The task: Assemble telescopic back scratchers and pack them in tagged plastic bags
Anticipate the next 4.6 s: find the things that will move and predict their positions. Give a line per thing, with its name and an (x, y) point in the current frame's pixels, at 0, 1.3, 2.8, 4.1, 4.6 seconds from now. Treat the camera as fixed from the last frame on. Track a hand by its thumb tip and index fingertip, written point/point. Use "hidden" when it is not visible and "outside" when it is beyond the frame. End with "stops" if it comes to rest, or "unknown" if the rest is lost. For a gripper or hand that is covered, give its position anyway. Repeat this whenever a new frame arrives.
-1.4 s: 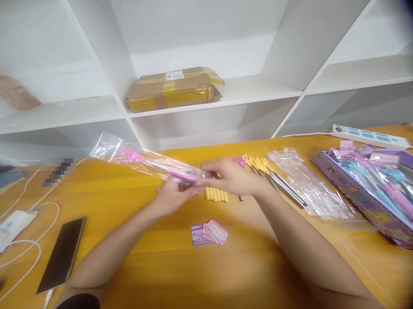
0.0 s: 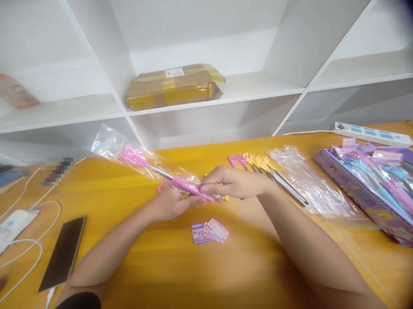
pink back scratcher with pink handle: (168, 176) (177, 207) (186, 253) (187, 279) (192, 286)
clear plastic bag: (154, 168) (170, 197) (183, 243) (189, 273) (193, 280)
pink tag card: (218, 229) (218, 229) (218, 229) (214, 218) (204, 236)
left hand: (207, 200)/(209, 202) (195, 234)/(201, 240) (174, 210)/(177, 206) (183, 219)/(184, 214) (191, 235)/(194, 218)
right hand: (202, 193)/(208, 206) (203, 235)/(201, 243) (210, 294)/(218, 303) (211, 209)/(215, 211) (218, 247)/(209, 249)

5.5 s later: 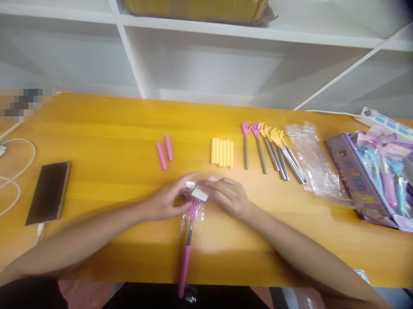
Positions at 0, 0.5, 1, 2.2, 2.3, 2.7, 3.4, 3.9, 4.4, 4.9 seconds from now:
pink tag card: (200, 194) (211, 172) (205, 179) (201, 182) (201, 183) (201, 183) (199, 189) stops
left hand: (191, 206)/(200, 174) (192, 206)/(204, 180) (186, 200)/(204, 176) (183, 203)/(201, 175) (183, 204)/(201, 176) (183, 203)/(201, 175) (182, 203)/(200, 174) (183, 205)/(202, 177) (194, 200)/(205, 191) (195, 197)/(205, 191)
right hand: (210, 192)/(199, 189) (211, 178)/(213, 171) (216, 178)/(215, 173) (210, 183)/(207, 179) (210, 184)/(207, 179) (210, 184)/(208, 180) (208, 191)/(202, 182) (209, 184)/(213, 164) (212, 184)/(208, 178) (207, 197)/(203, 193)

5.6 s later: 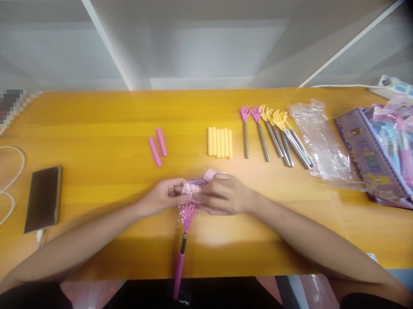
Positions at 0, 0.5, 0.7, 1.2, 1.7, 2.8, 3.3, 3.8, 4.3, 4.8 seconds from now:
pink back scratcher with pink handle: (183, 246) (181, 249) (182, 249) (184, 251) (185, 242) outside (403, 152) outside outside outside
clear plastic bag: (185, 240) (183, 243) (183, 243) (186, 245) (186, 238) outside (402, 143) outside outside outside
pink tag card: (192, 189) (191, 193) (192, 194) (194, 199) (191, 199) outside outside outside outside outside
pink claw on telescopic metal rod: (246, 131) (246, 131) (246, 131) (246, 131) (246, 131) (246, 131) (246, 131) (246, 131) (246, 131) (253, 124)
pink handle sleeve: (156, 151) (156, 151) (156, 151) (156, 151) (156, 151) (156, 151) (156, 151) (156, 151) (156, 151) (147, 153)
left hand: (193, 199)/(194, 193) (195, 197)/(190, 196) (196, 198)/(191, 196) (194, 200)/(196, 199) (190, 205)/(190, 200) (183, 192)/(192, 183) (184, 193)/(193, 187) (188, 197)/(192, 197) (149, 160)/(154, 157) (152, 153)/(150, 152)
right hand: (201, 208)/(199, 199) (202, 201)/(205, 204) (203, 202)/(209, 205) (205, 207)/(215, 211) (198, 236)/(195, 228) outside (381, 150)/(394, 150) outside (244, 135)/(253, 138) (246, 136)/(250, 141)

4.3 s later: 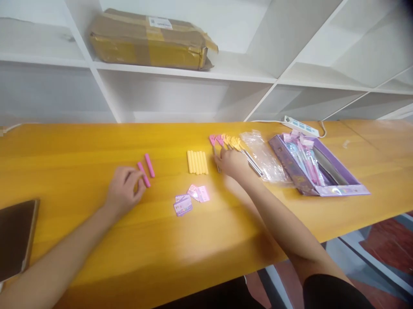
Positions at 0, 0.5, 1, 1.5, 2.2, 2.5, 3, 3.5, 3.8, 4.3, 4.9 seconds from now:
pink claw on telescopic metal rod: (214, 150) (219, 149) (234, 170) (227, 179) (221, 185) (221, 187) (219, 192) (205, 175) (206, 176) (204, 178) (203, 181)
pink handle sleeve: (144, 174) (138, 176) (157, 176) (173, 192) (172, 197) (171, 198) (173, 199) (164, 189) (165, 190) (164, 192) (163, 193)
left hand: (142, 182)/(146, 179) (143, 176)/(140, 176) (153, 181)/(156, 173) (172, 194)/(178, 190) (170, 198)/(177, 194) (171, 200)/(177, 195) (175, 202)/(182, 198) (168, 191)/(170, 188) (168, 191)/(171, 188) (167, 193)/(169, 189) (166, 196)/(169, 191)
right hand: (215, 157)/(222, 158) (217, 157)/(220, 161) (221, 171)/(217, 174) (217, 178)/(206, 185) (209, 182)/(206, 192) (211, 184)/(205, 196) (208, 191)/(199, 201) (231, 170)/(221, 172) (235, 170)/(221, 175) (229, 171)/(219, 177) (228, 177)/(217, 181)

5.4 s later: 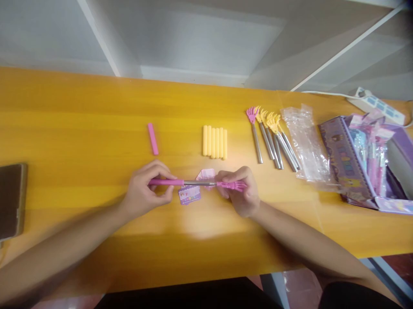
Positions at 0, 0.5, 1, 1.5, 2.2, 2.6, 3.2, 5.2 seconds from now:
pink claw on telescopic metal rod: (208, 183) (205, 185) (200, 185) (203, 180) (201, 171) (220, 128) (243, 76) (228, 83)
pink handle sleeve: (166, 182) (167, 183) (169, 184) (173, 180) (171, 172) (92, 133) outside (132, 97)
left hand: (172, 186)/(174, 182) (173, 187)/(175, 183) (174, 187)/(177, 183) (176, 184)/(180, 179) (168, 175)/(177, 169) (100, 135)/(100, 126) outside (120, 109)/(135, 98)
right hand: (247, 189)/(229, 185) (237, 195)/(220, 188) (229, 197)/(211, 187) unknown

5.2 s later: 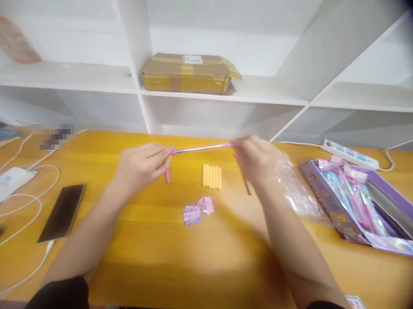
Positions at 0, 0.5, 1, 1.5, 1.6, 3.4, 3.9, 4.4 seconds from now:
pink claw on telescopic metal rod: (210, 148) (196, 149) (193, 146) (198, 150) (199, 148) (215, 116) (221, 117) (245, 121)
pink handle sleeve: (169, 153) (174, 150) (168, 150) (171, 154) (174, 150) hidden hidden (118, 121)
left hand: (163, 157)/(170, 153) (169, 153)/(178, 151) (167, 153)/(172, 151) (173, 157)/(176, 155) (174, 154)/(175, 153) unknown
right hand: (238, 145)/(233, 146) (210, 146)/(209, 150) (215, 148)/(216, 144) (213, 150)/(216, 148) (214, 148)/(216, 145) (355, 110)/(354, 128) (356, 110)/(355, 131) (385, 116)/(385, 133)

